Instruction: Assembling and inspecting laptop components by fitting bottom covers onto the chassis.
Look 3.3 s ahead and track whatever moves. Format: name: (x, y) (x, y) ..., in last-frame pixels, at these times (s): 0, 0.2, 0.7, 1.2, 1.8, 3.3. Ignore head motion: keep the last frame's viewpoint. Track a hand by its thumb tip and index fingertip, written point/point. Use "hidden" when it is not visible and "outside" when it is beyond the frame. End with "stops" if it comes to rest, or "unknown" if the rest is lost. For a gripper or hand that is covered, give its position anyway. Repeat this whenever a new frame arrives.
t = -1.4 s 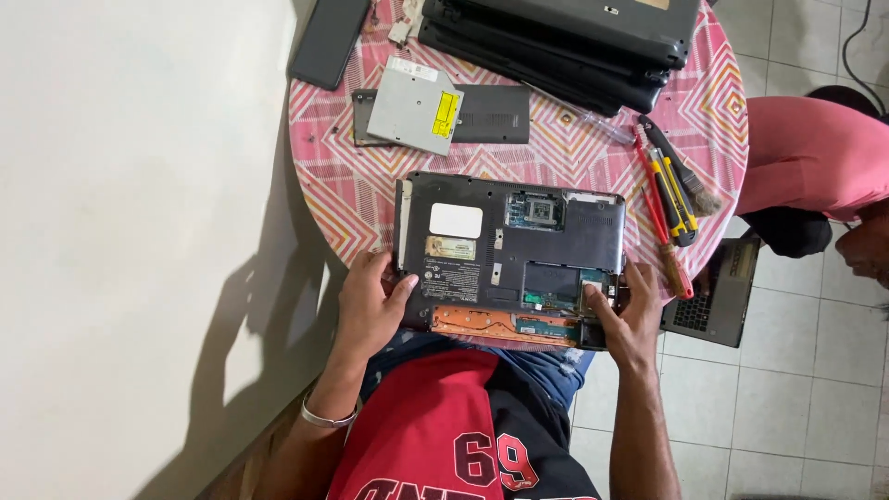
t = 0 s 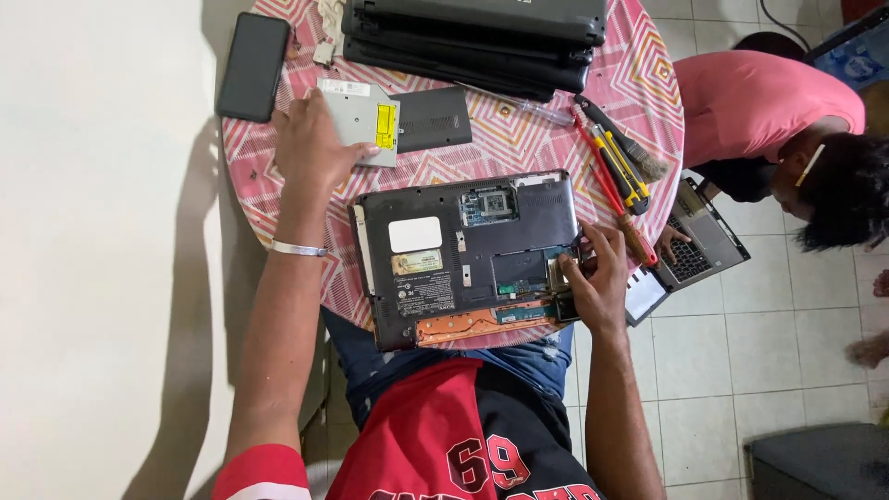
silver optical drive with yellow label: (358, 122) (357, 123) (344, 135) (348, 147) stops
left hand: (375, 148)/(316, 98) (374, 154)/(316, 87) (316, 129)/(305, 105) (309, 169)/(307, 141) (317, 195)/(315, 166) (318, 190)/(313, 164)
right hand: (557, 258)/(578, 223) (560, 260)/(578, 226) (563, 257)/(575, 226) (562, 254)/(574, 224) (568, 250)/(577, 220) (572, 248)/(580, 217)

